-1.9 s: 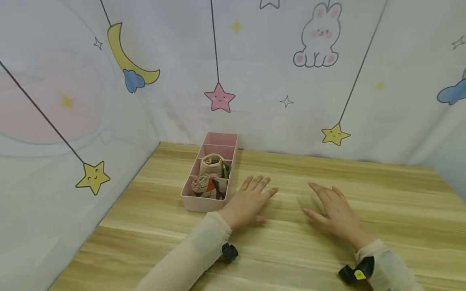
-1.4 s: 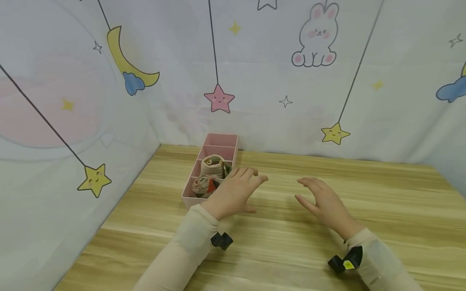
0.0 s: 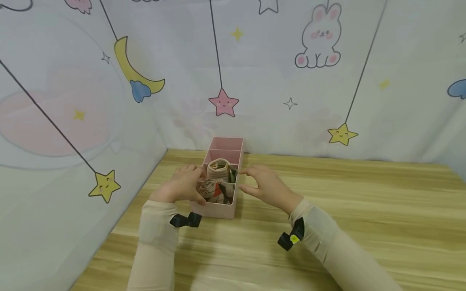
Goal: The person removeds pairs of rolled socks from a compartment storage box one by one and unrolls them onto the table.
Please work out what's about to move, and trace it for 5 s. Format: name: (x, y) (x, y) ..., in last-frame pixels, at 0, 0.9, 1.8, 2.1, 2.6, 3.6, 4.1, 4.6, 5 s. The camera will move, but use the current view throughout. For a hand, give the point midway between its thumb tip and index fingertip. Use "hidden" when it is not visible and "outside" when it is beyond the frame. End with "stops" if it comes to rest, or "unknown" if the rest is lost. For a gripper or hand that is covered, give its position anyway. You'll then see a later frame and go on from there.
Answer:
beige argyle sock: (216, 192) (207, 189) (211, 185) (215, 182) (230, 182) (252, 221) (262, 217) (271, 214) (274, 215)
left hand: (203, 190) (201, 191) (201, 193) (202, 192) (204, 187) (235, 188) (248, 201) (259, 212) (261, 208)
right hand: (235, 179) (203, 188) (206, 179) (211, 173) (229, 173) (252, 207) (260, 202) (265, 199) (268, 196)

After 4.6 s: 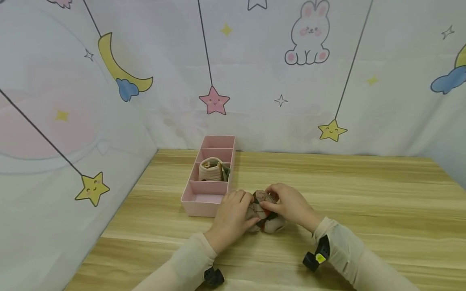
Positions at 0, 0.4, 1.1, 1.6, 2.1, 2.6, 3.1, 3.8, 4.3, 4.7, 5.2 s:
beige argyle sock: (264, 212) (267, 212) (268, 213) (261, 218) (253, 221) (253, 220) (251, 220) (250, 218) (252, 215) stops
left hand: (251, 210) (254, 206) (257, 210) (251, 206) (243, 210) (244, 217) (242, 230) (244, 235) stops
right hand: (258, 197) (260, 194) (263, 198) (261, 206) (256, 210) (256, 208) (253, 217) (254, 206) (256, 195) (255, 191) (256, 189)

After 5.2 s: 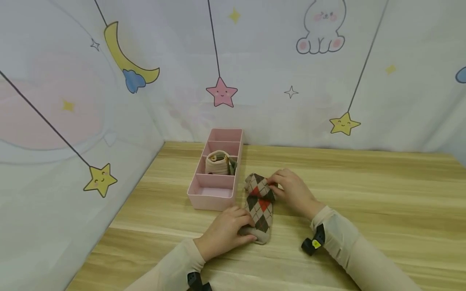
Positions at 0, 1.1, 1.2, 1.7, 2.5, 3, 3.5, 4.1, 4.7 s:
right hand: (264, 184) (260, 190) (261, 189) (261, 185) (262, 178) (263, 178) (261, 179) (262, 178) (263, 173)

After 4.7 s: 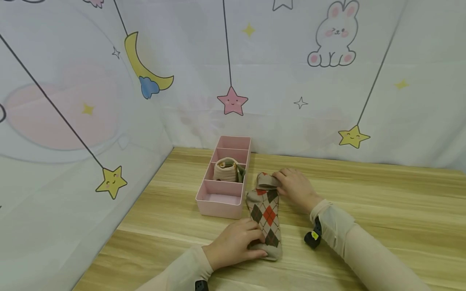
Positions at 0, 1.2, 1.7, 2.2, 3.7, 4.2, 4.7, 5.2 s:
beige argyle sock: (266, 215) (266, 214) (265, 213) (265, 209) (266, 210) (265, 210) (266, 208) (267, 202)
left hand: (260, 247) (260, 247) (260, 247) (261, 248) (259, 249) (259, 247) (259, 242) (259, 235)
right hand: (270, 181) (272, 180) (274, 173) (276, 166) (279, 164) (275, 168) (272, 168) (274, 161)

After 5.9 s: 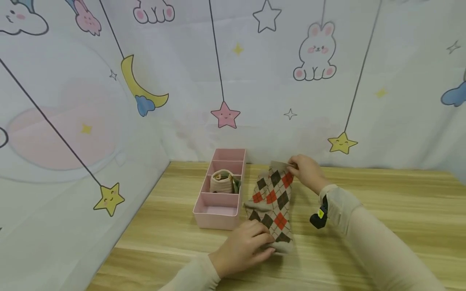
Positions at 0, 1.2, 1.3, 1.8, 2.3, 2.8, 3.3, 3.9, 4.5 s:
beige argyle sock: (277, 209) (293, 213) (292, 213) (291, 217) (297, 240) stops
left hand: (270, 243) (290, 252) (289, 253) (287, 259) (274, 241) (247, 215) (214, 205) (207, 203) (207, 204)
right hand: (282, 168) (294, 176) (294, 176) (295, 179) (295, 172) (280, 168) (248, 172) (220, 177) (220, 178)

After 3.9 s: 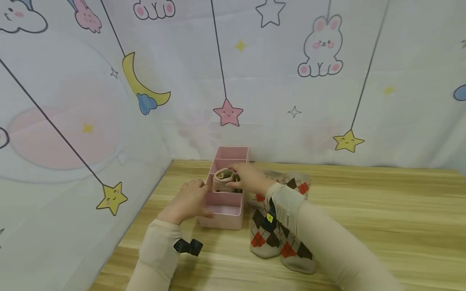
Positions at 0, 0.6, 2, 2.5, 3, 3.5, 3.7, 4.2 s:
rolled cream and green socks: (226, 180) (224, 180) (251, 173) (273, 186) (290, 201) (306, 214) (312, 218) (324, 220)
left hand: (209, 203) (210, 203) (230, 197) (248, 198) (266, 206) (286, 214) (292, 215) (303, 224)
right hand: (223, 176) (222, 177) (251, 165) (273, 178) (289, 193) (304, 206) (308, 209) (319, 211)

